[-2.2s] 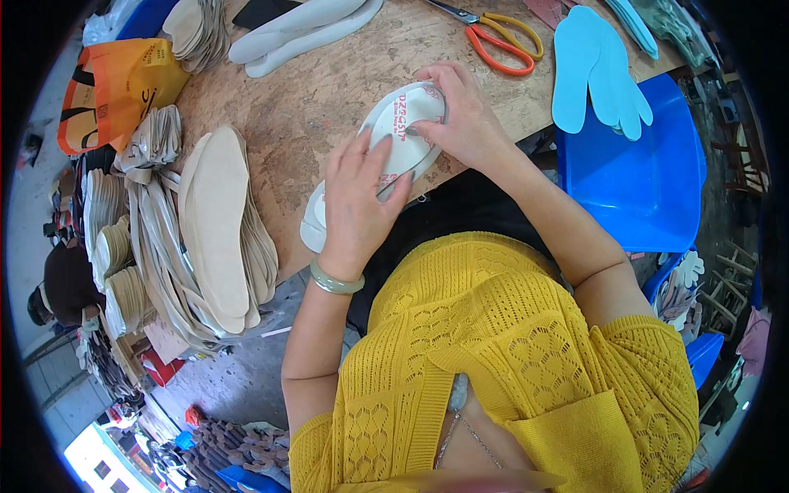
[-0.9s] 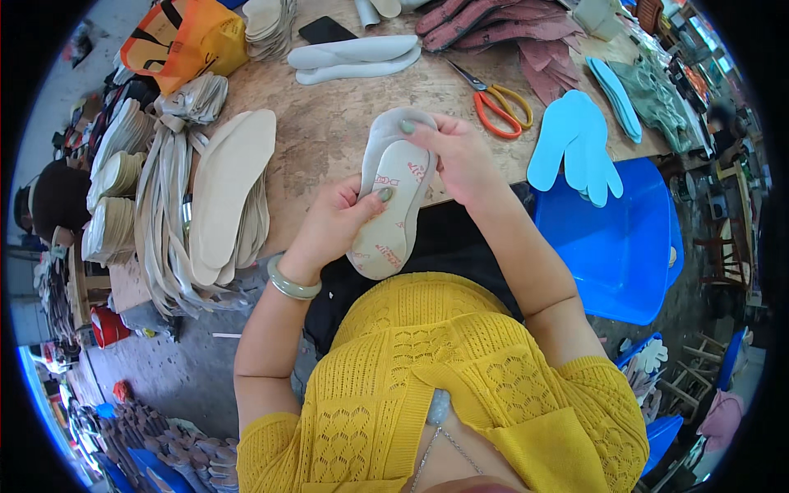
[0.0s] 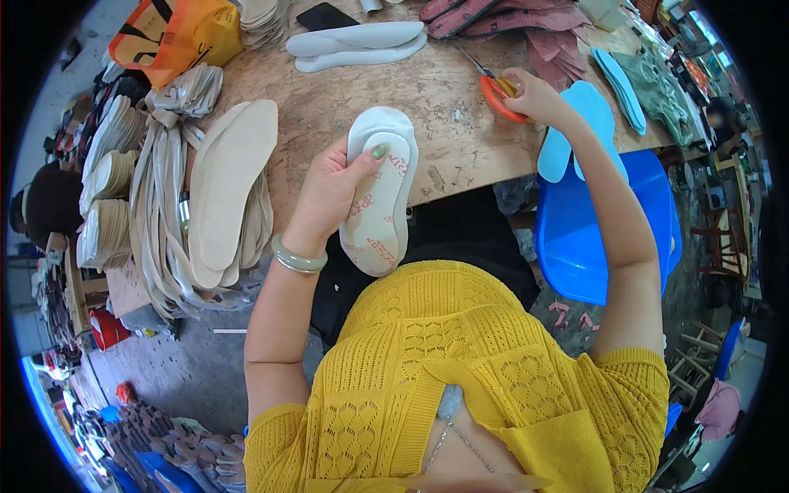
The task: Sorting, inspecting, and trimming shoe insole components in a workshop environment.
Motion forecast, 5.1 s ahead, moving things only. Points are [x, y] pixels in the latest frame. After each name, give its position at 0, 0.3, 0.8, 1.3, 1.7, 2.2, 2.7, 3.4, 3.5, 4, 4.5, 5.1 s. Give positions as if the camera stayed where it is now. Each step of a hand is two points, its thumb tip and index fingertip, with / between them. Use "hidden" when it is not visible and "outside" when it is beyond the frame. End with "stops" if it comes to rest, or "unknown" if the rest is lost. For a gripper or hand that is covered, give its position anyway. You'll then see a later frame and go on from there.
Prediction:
beige insole with white printed pad: [377, 192] [361, 197] [368, 217] [360, 226] [358, 235] [359, 237] [355, 241] [352, 250] [353, 250] [350, 255] [346, 259] [343, 244]
orange and yellow scissors: [496, 86] [492, 176] [468, 239] [469, 247] [474, 251] [474, 254] [474, 257] [474, 262] [474, 262] [470, 260] [474, 263] [469, 256]
left hand: [378, 153]/[388, 140] [363, 156]/[370, 130] [389, 181]/[392, 136] [398, 200]/[403, 175] [400, 213]/[407, 175] [408, 217]/[415, 175] [405, 219]/[413, 179] [409, 234]/[426, 198] [412, 235]/[426, 199] [408, 249]/[426, 195] [399, 253]/[422, 191] [349, 189]/[356, 168]
right hand: [507, 102]/[503, 70] [498, 205]/[469, 152] [448, 277]/[437, 212] [447, 283]/[451, 222] [447, 288]/[452, 220] [450, 295]/[455, 224] [448, 289]/[458, 225] [448, 292]/[454, 231] [448, 293]/[454, 233] [448, 298]/[451, 227] [449, 289]/[453, 235] [460, 311]/[440, 234]

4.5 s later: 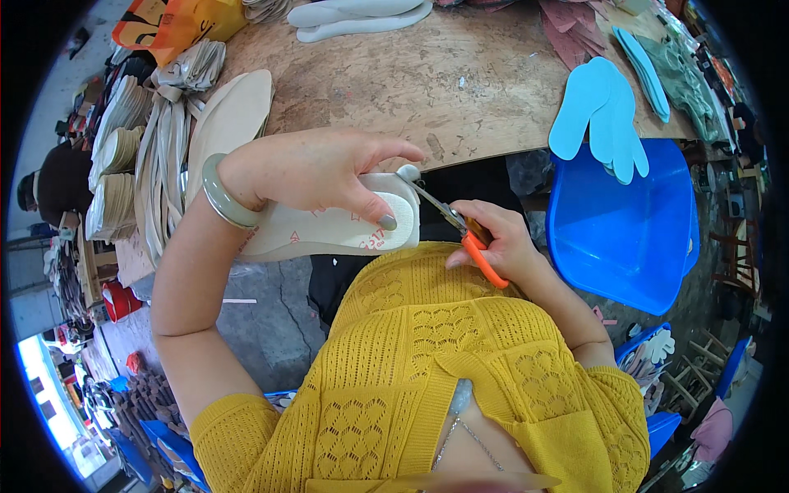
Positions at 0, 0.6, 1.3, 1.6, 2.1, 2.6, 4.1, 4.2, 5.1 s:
beige insole with white printed pad: [330, 226] [331, 212] [316, 193] [347, 177] [344, 96] [360, 90] [225, 156] stops
orange and yellow scissors: [470, 239] [465, 230] [485, 89] [482, 83] stops
curled white insole cover: [357, 10] [357, 10] [357, 10] [357, 10] [357, 10] [357, 10] [357, 10] [354, 6] [380, 61]
left hand: [384, 222]/[416, 157] [333, 152]/[345, 132] [301, 139]/[311, 111] [341, 116]/[336, 109] [308, 119]/[342, 104] [340, 123]/[368, 133] [347, 156]/[342, 128] stops
right hand: [444, 265]/[451, 207] [452, 290]/[439, 206] [470, 94]/[480, 66] [400, 117]/[386, 98] [409, 166]/[388, 160] [386, 143]/[379, 145] [418, 29]/[417, 19] [417, 18]/[419, 7] [437, 74]/[423, 38]

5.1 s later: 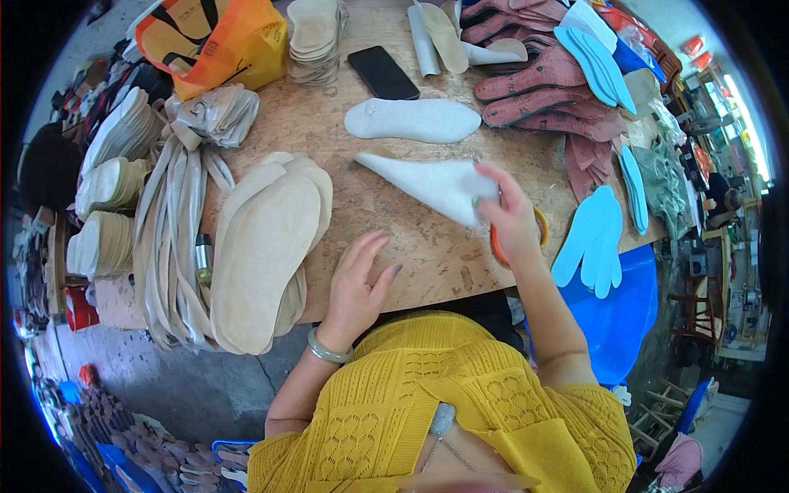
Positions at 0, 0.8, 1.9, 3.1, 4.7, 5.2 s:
curled white insole cover: [434, 184] [463, 182] stops
stack of light blue insoles: [592, 239] [592, 239] [534, 234] [527, 222] [535, 234] [528, 234]
light blue insole: hidden hidden hidden [638, 241] [606, 238] hidden
left hand: [391, 268]/[387, 240] [453, 284]/[464, 263] [552, 233]/[555, 240] [548, 245]/[549, 255] [555, 247]/[554, 252] [551, 244]/[550, 246]
right hand: [480, 207]/[477, 169] [569, 231]/[606, 211] [603, 279]/[619, 261] [616, 285]/[634, 265] [604, 268]/[609, 258] [597, 288]/[611, 269]

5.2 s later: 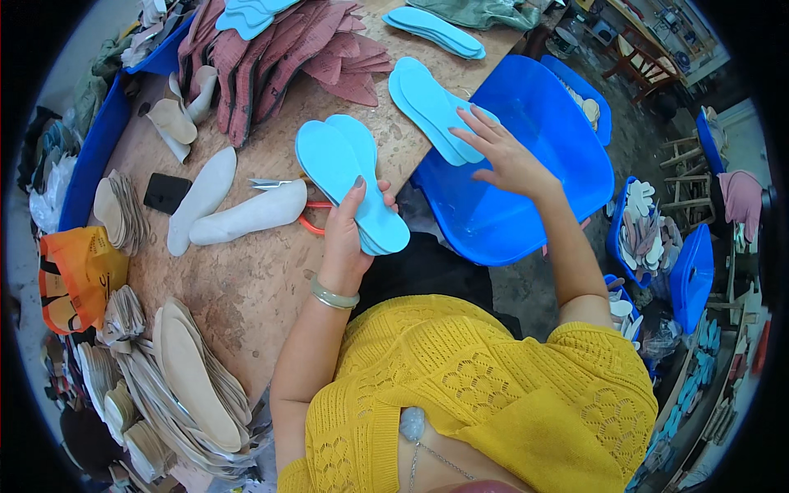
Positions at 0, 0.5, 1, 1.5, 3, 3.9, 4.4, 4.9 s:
stack of light blue insoles: [350, 181] [374, 167] [349, 158] [334, 172] [330, 175] [363, 154] [322, 159] [309, 173]
light blue insole: [434, 106] [427, 100] [455, 91] [342, 166] hidden hidden hidden hidden
light blue insole: hidden hidden [450, 130] [450, 130] [450, 130] [410, 123] [351, 128] [370, 154]
left hand: [354, 178]/[373, 172] [384, 163]/[395, 153] [361, 155]/[375, 145] [341, 170]/[356, 163] [338, 173]/[358, 167] [390, 164]/[387, 143] [338, 157]/[350, 143] [326, 178]/[336, 160]
right hand: [470, 151]/[458, 123] [454, 138]/[433, 125] [469, 125]/[453, 105] [403, 152]/[400, 123] [396, 154]/[392, 131] [428, 114]/[419, 92] [404, 171]/[391, 148] [399, 178]/[384, 148]

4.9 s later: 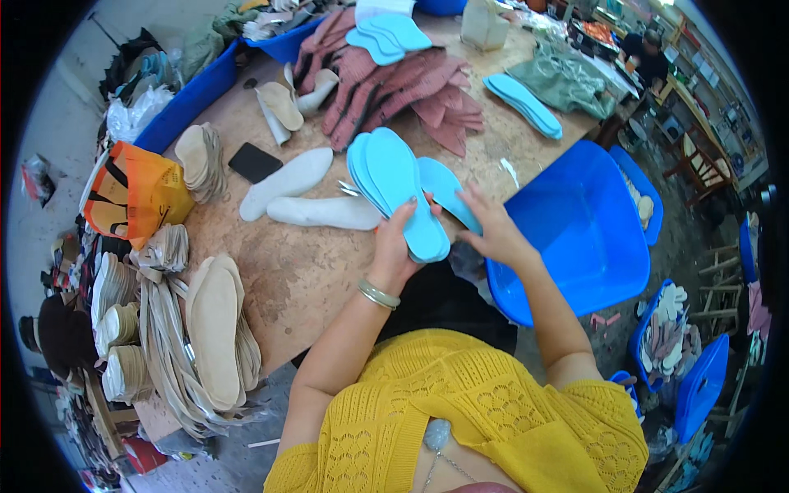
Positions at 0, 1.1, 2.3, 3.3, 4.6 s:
curled white insole cover: [323, 213] [323, 213] [323, 213] [304, 265] [318, 274]
stack of light blue insoles: [396, 191] [444, 187] [472, 171] stops
light blue insole with printed backing: [388, 37] [388, 37] [385, 4] [371, 52] [371, 52]
curled beige and white insole cover: [271, 122] [271, 122] [271, 122] [271, 122] [255, 130]
left hand: [410, 200]/[420, 189] [457, 217]/[452, 197] [402, 275]/[399, 257] [319, 293]/[303, 280] [338, 300]/[331, 287]
right hand: [467, 220]/[463, 191] [478, 211]/[475, 185] outside [313, 238]/[299, 226] [316, 77]/[298, 66]

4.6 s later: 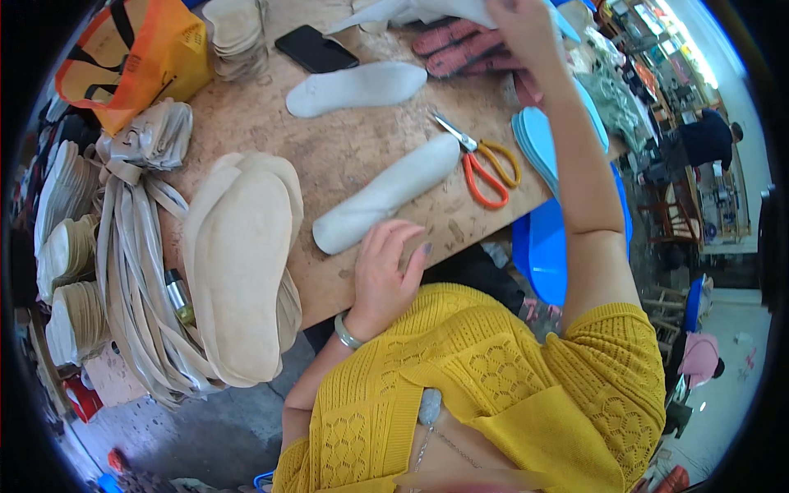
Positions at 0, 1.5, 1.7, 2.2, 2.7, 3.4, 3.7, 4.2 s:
stack of light blue insoles: [538, 145] [538, 145] [538, 145] [538, 145] [538, 145] [562, 153] [570, 155] [567, 157]
flat beige insole cover: [419, 10] [380, 167] [422, 183] stops
curled beige and white insole cover: [401, 12] [417, 149] [438, 118] [480, 106] [453, 169] [495, 167] stops
left hand: [419, 248]/[417, 231] [406, 249]/[396, 217] [406, 249]/[397, 217] [406, 250]/[397, 224] outside outside unknown
right hand: [493, 5]/outside [413, 174]/[396, 139] [455, 119]/[446, 105] [484, 116]/[475, 83] [453, 173]/[438, 148] [557, 186]/[571, 159] [564, 192]/[579, 163] [563, 204]/[572, 173]

